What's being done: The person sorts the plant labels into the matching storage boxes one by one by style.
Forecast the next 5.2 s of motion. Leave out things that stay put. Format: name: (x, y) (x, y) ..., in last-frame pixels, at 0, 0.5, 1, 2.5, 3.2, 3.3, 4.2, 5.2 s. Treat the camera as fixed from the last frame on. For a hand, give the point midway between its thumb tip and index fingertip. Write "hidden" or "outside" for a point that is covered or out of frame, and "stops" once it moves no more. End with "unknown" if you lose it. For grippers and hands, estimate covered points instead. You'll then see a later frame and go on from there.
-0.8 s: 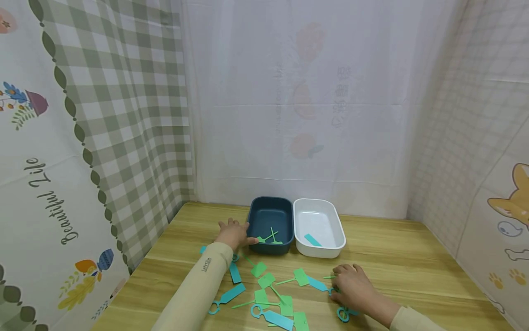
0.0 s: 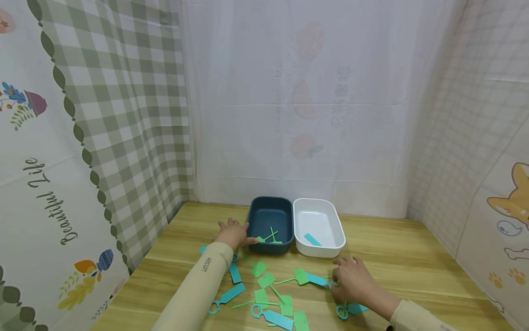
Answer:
blue plant label with ring: (320, 280) (323, 276) (322, 270) (315, 254) (315, 242) (316, 240) (321, 225) (322, 226)
right hand: (342, 291) (346, 284) (347, 277) (339, 264) (337, 252) (337, 250) (341, 239) (340, 240)

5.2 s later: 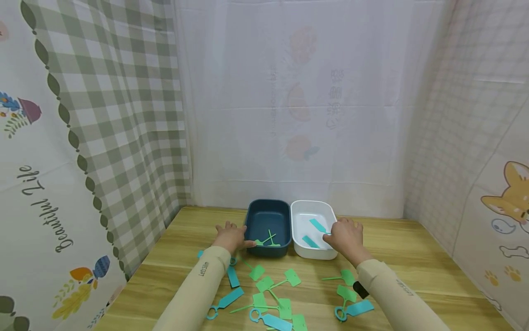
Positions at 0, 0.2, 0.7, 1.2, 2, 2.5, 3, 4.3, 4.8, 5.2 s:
blue plant label with ring: (320, 227) (320, 228) (313, 240) stops
right hand: (337, 241) (336, 242) (338, 238) (348, 237) (357, 267) (356, 279) (356, 281) (354, 279) (355, 278) (351, 273)

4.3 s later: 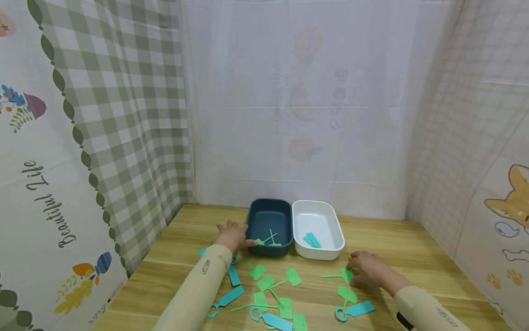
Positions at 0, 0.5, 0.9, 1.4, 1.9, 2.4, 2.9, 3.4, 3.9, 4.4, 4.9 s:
green T-shaped plant label: (345, 275) (344, 273) (342, 270) (338, 267) (334, 260) (327, 254) (313, 246) (304, 238) (295, 232) (286, 229) (274, 242)
right hand: (356, 280) (356, 279) (352, 274) (348, 273) (345, 266) (337, 260) (326, 253) (316, 246) (305, 239) (295, 238) (288, 237)

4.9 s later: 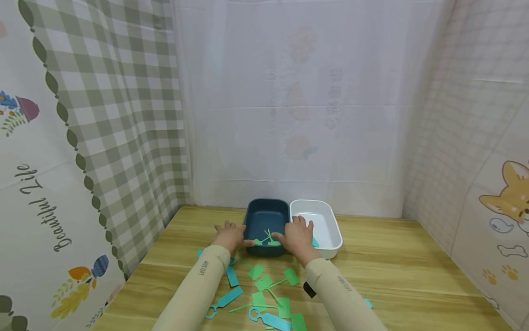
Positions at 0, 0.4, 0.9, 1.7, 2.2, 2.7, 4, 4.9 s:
right hand: (285, 237) (289, 233) (293, 233) (303, 242) (312, 256) (326, 273) (352, 291) (354, 297)

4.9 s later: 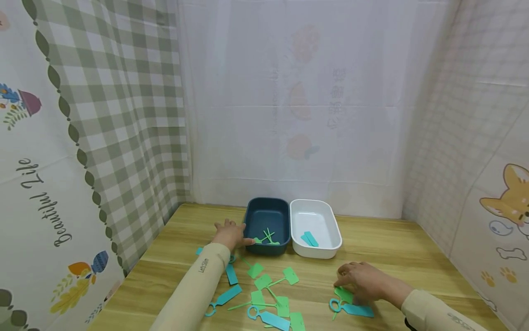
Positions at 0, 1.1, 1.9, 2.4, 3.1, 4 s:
green T-shaped plant label: (343, 295) (341, 290) (342, 288) (342, 284) (332, 276) (305, 257)
right hand: (353, 297) (350, 293) (353, 294) (351, 283) (341, 278) (318, 257)

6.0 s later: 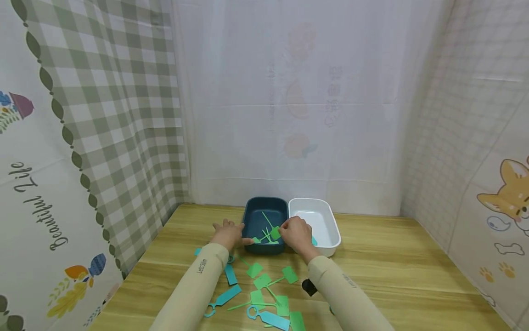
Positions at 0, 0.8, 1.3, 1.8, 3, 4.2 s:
right hand: (286, 233) (289, 234) (292, 236) (302, 238) (316, 257) (337, 310)

